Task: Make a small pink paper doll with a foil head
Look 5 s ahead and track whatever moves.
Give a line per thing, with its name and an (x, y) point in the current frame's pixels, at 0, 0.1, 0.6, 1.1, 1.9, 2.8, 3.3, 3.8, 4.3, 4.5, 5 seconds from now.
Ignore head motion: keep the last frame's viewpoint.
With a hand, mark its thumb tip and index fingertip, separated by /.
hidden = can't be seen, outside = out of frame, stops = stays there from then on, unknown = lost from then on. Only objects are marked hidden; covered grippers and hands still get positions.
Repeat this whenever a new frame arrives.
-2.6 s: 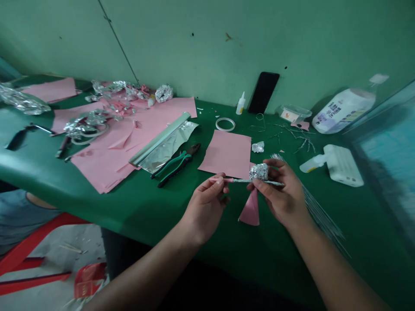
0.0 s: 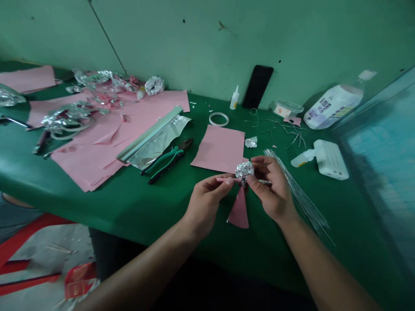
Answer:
pink paper doll with foil head: (242, 194) (242, 194) (242, 198) (241, 192) (246, 203) (233, 189) (232, 187) (233, 188) (232, 189) (231, 191) (234, 200)
left hand: (236, 180)/(236, 179) (235, 180)/(235, 179) (239, 182)/(237, 179) (239, 181)/(239, 179) (240, 185)/(240, 176) (217, 168)/(219, 171) (237, 182)/(236, 176) (237, 181)/(238, 181) (236, 182)/(235, 183) (236, 182)/(232, 185) (242, 190)/(238, 194)
right hand: (247, 177)/(251, 162) (248, 176)/(251, 162) (249, 177)/(250, 161) (247, 178)/(254, 159) (249, 178)/(247, 159) (248, 173)/(249, 158) (243, 173)/(243, 159) (247, 171)/(245, 163) (245, 172)/(244, 164) (253, 166)/(243, 161) (251, 179)/(241, 166)

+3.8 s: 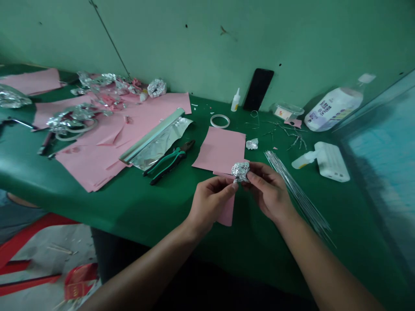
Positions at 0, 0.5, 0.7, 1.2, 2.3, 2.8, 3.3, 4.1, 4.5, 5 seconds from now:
pink paper doll with foil head: (234, 189) (234, 191) (232, 192) (236, 201) (250, 145) (242, 93) (238, 98) (243, 102) (243, 103) (247, 104)
left hand: (238, 182)/(239, 183) (238, 183)/(237, 184) (238, 183)/(234, 186) (243, 191)/(239, 195) (261, 129)/(265, 136) (255, 74)/(258, 81) (250, 82)/(244, 89) (253, 77)/(253, 83) (253, 78)/(254, 83) (242, 83)/(247, 86)
right hand: (248, 172)/(246, 165) (246, 173)/(245, 165) (254, 167)/(245, 163) (253, 180)/(242, 167) (260, 121)/(268, 99) (265, 72)/(267, 36) (259, 74)/(260, 37) (267, 75)/(267, 49) (267, 77)/(266, 55) (265, 81)/(266, 60)

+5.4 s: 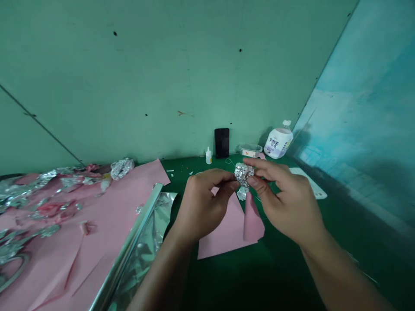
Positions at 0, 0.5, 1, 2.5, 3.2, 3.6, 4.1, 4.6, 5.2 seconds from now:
pink paper doll with foil head: (250, 201) (250, 206) (247, 199) (236, 199) (245, 204) (243, 204) (242, 201) (243, 206) (247, 190)
left hand: (236, 183)/(241, 189) (239, 184)/(239, 190) (238, 179)/(241, 177) (239, 179)/(241, 179) (241, 182)/(252, 178) (247, 190)/(252, 173) (241, 185)/(248, 171) (243, 195)/(241, 182) (240, 179)/(240, 173)
right hand: (252, 177)/(243, 161) (252, 178)/(244, 164) (247, 179)/(245, 159) (242, 181)/(237, 175) (249, 179)/(241, 175) (247, 178)/(244, 175) (247, 177)/(243, 174) (243, 182)/(237, 180) (250, 176)/(243, 176)

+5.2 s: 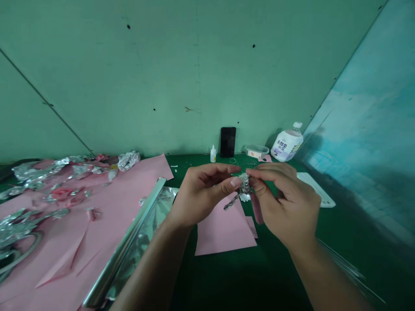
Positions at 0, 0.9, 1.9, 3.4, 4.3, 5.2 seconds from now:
pink paper doll with foil head: (250, 192) (243, 188) (229, 200) (276, 280) (277, 297) (313, 290)
square pink paper sheet: (224, 220) (224, 220) (224, 220) (224, 220) (224, 220) (217, 205)
left hand: (243, 180)/(244, 173) (244, 180)/(246, 180) (228, 167)/(229, 174) (278, 248)/(274, 242) (257, 275)/(248, 267) (212, 232)/(212, 232)
right hand: (254, 178)/(247, 176) (250, 179)/(246, 181) (233, 184)/(234, 181) (285, 250)/(280, 242) (270, 263)/(257, 247) (259, 243)/(252, 222)

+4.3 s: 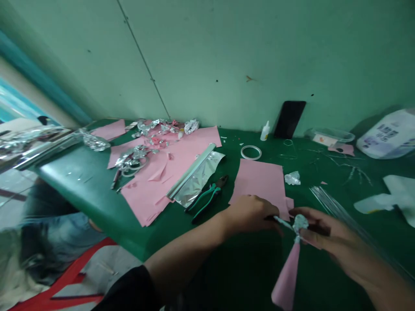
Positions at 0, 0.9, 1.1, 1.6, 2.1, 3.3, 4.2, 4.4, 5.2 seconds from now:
pink paper doll with foil head: (293, 255) (341, 274) (339, 275) (336, 255) (333, 258) (337, 264) stops
square pink paper sheet: (259, 183) (256, 173) (252, 171) (256, 177) stops
small pink paper strip: (290, 205) (289, 204) (288, 202) (317, 214) (305, 220) (304, 208) (301, 208) (299, 209) (279, 225)
left hand: (278, 231)/(271, 224) (246, 189)/(245, 191) (241, 187)/(242, 186) (309, 219)/(309, 207) (304, 221)/(303, 220) (299, 203)/(302, 202) (299, 205)/(298, 202) (297, 207)/(294, 205) (271, 218)/(271, 221)
right hand: (296, 227)/(287, 215) (291, 216)/(289, 198) (290, 208)/(284, 204) (324, 213)/(328, 216) (325, 218)/(322, 221) (312, 207)/(305, 202) (306, 209)/(303, 205) (302, 210)/(301, 206) (343, 199)/(350, 201)

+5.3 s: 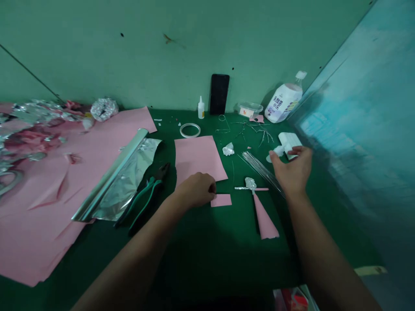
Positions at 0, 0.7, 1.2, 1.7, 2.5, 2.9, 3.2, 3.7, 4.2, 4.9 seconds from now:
glue bottle with yellow label: (277, 153) (238, 187) (233, 188) (227, 187) (223, 189) (224, 189) (224, 189) (224, 189) (230, 185) (250, 169)
right hand: (269, 154)/(286, 148) (241, 192)/(234, 171) (238, 188)/(235, 179) (226, 187)/(227, 179) (223, 185)/(225, 182) (224, 185)/(226, 182) (224, 185)/(226, 182) (223, 185)/(226, 183) (232, 182)/(236, 178) (243, 169)/(250, 160)

